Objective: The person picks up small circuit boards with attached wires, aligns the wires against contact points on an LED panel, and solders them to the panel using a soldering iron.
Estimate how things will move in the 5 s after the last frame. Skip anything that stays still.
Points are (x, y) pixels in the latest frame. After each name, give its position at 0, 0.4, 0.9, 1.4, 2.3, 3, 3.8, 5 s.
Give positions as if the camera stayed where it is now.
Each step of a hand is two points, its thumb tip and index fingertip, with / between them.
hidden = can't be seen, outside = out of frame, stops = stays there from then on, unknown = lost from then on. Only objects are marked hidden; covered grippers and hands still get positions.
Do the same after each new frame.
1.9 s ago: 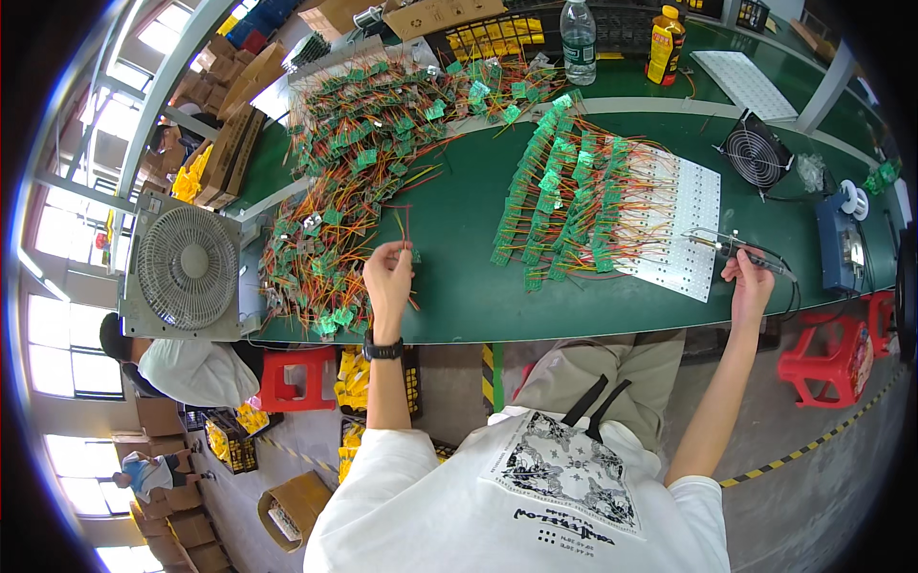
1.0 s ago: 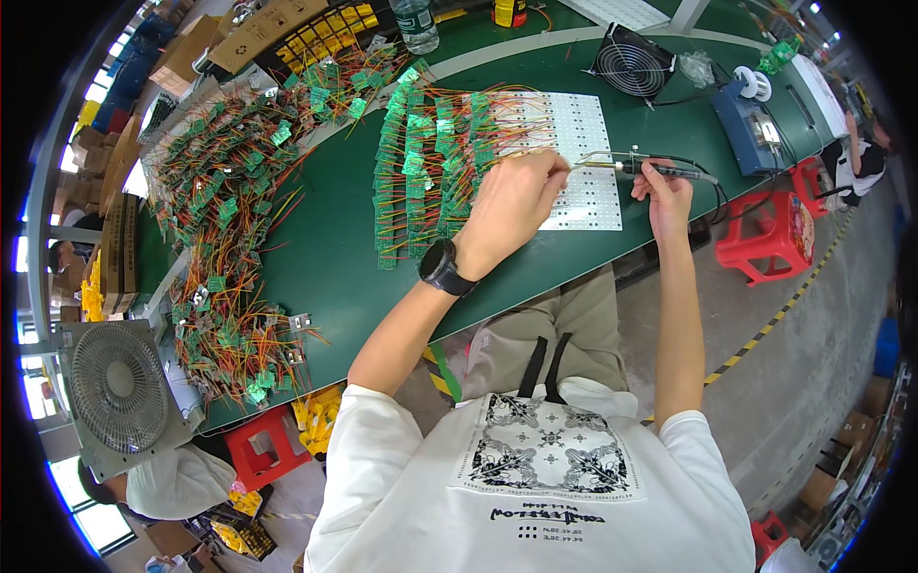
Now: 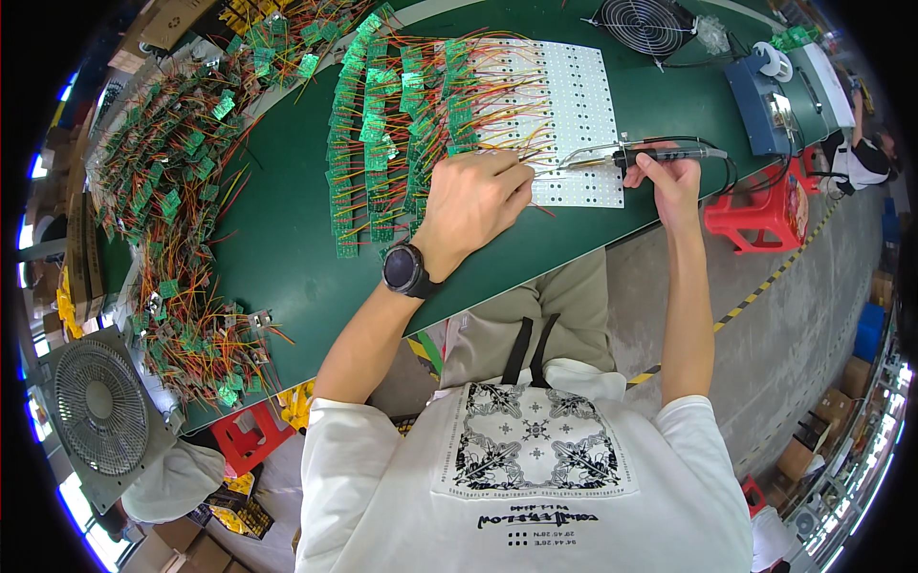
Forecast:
left hand: (522, 182)/(523, 177) (522, 182)/(524, 177) (535, 192)/(527, 181) (535, 191)/(530, 181) (536, 168)/(538, 160) (552, 181)/(548, 174) (551, 189)/(544, 186) (530, 187)/(523, 185)

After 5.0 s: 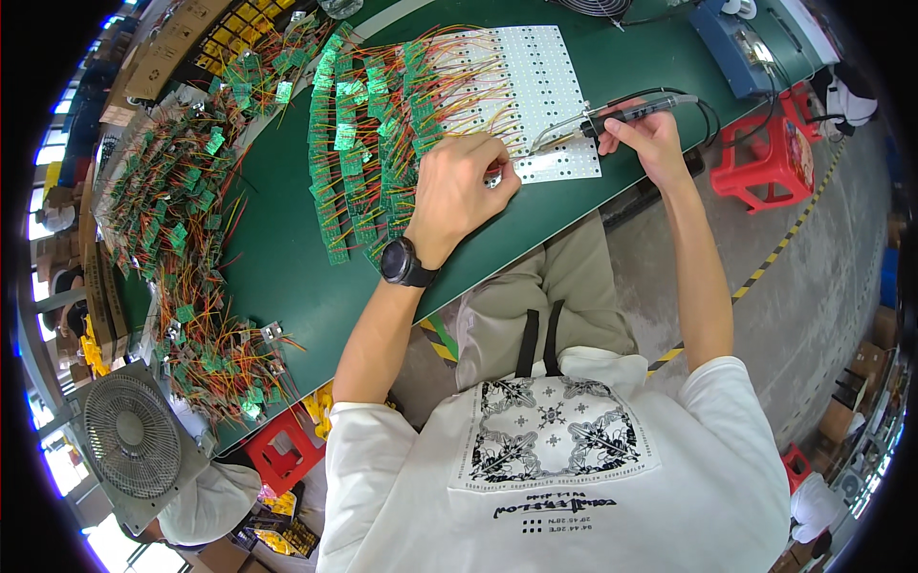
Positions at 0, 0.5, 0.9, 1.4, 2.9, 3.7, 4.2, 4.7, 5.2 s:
soldering iron with solder feeder: (620, 116) (617, 118) (616, 117) (623, 115) (627, 100) (632, 99) (635, 100) (630, 103) (627, 104)
small green circuit board with wires: (492, 175) (493, 177) (495, 177) (498, 176) (442, 195) (442, 195) (442, 195) (442, 195) hidden
small green circuit board with wires: (271, 332) (271, 332) (271, 332) (271, 332) (272, 330) (339, 297) (333, 294) (339, 337) (440, 158)
right hand: (609, 123)/(603, 113) (608, 125)/(601, 114) (608, 124)/(602, 113) (614, 119)/(608, 109) (624, 100)/(616, 87) stops

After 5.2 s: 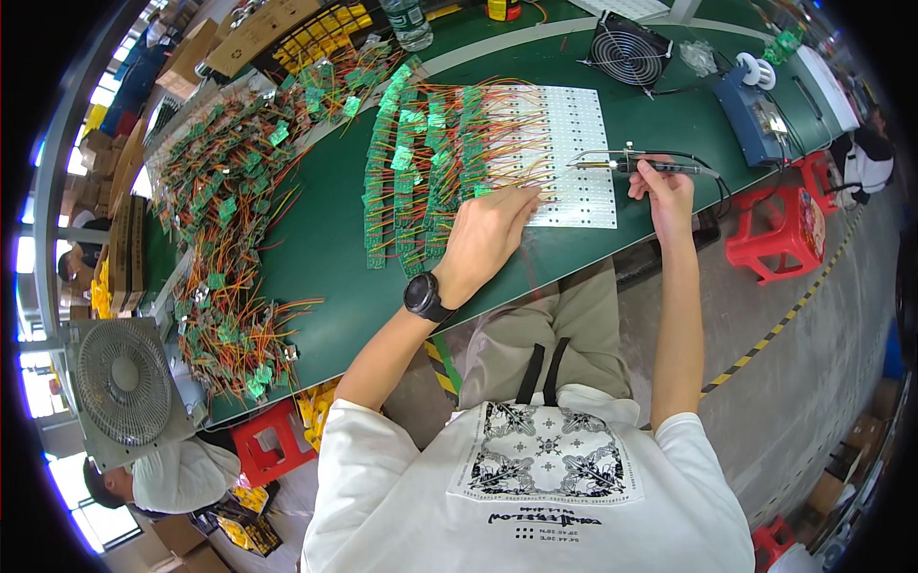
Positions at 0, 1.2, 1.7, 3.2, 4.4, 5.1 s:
soldering iron with solder feeder: (648, 166) (650, 175) (640, 183) (648, 175) (638, 186) (636, 187)
left hand: (530, 206)/(533, 195) (545, 215)/(550, 205) (540, 218)/(542, 209) (539, 234)/(543, 217) (518, 240)/(512, 235) (519, 241)/(512, 236)
right hand: (643, 164)/(639, 157) (644, 176)/(639, 164) (634, 187)/(630, 176) (642, 176)/(636, 166) (632, 191)/(628, 176) (631, 193)/(627, 178)

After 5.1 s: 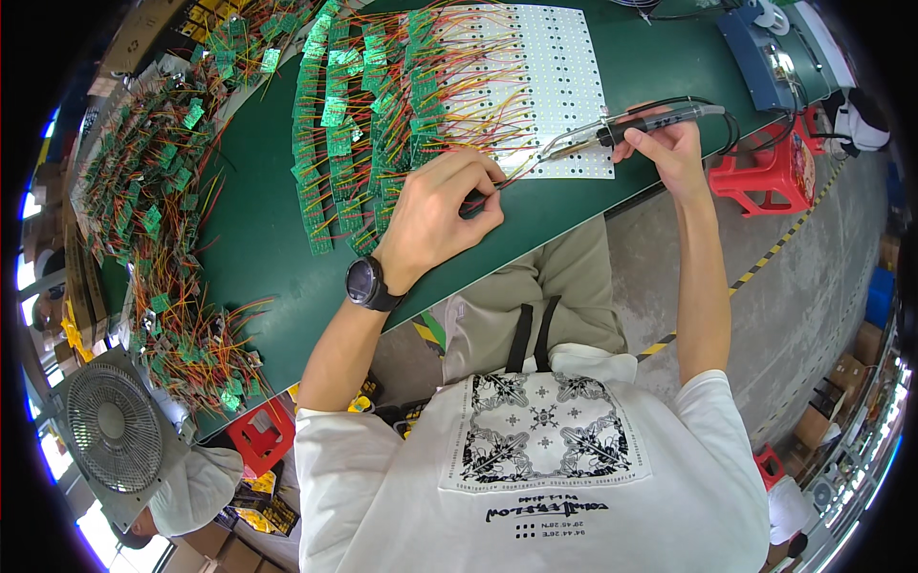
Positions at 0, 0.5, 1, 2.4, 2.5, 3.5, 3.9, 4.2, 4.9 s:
soldering iron with solder feeder: (635, 126) (639, 123) (643, 121) (657, 101) (656, 101) (653, 102) (651, 104) (656, 98) (646, 108)
small green circuit board with wires: hidden hidden hidden hidden hidden (207, 232) (373, 248) (502, 245) hidden

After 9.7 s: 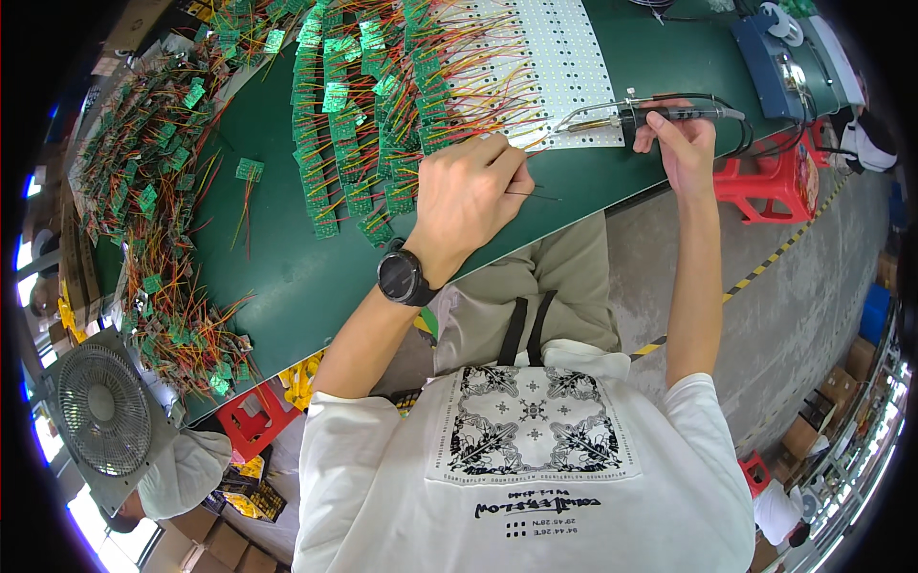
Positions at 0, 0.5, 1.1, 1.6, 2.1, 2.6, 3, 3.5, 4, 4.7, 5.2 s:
soldering iron with solder feeder: (656, 115) (668, 93) (665, 95) (665, 93) (667, 89) (664, 90) (661, 91) (663, 94) (663, 95) (680, 100) (683, 106)
small green circuit board with wires: hidden hidden hidden hidden (236, 311) (272, 230) (266, 252) (249, 221) (257, 284) (426, 3) (488, 22)
left hand: (516, 164)/(514, 163) (600, 209)/(602, 169) (604, 266)/(616, 221) (244, 298)/(228, 294) (231, 286)/(229, 288) (218, 271)/(216, 257) (214, 275)/(204, 252) (255, 239)/(249, 225) (265, 274)/(262, 266) outside outside
right hand: (651, 117)/(643, 102) (658, 92)/(652, 81) (660, 93)/(655, 84) (661, 90)/(654, 79) (660, 90)/(652, 78) (661, 90)/(652, 78) (660, 92)/(652, 80) (658, 92)/(652, 79) (661, 94)/(654, 80) (682, 99)/(673, 87) (682, 101)/(672, 92)

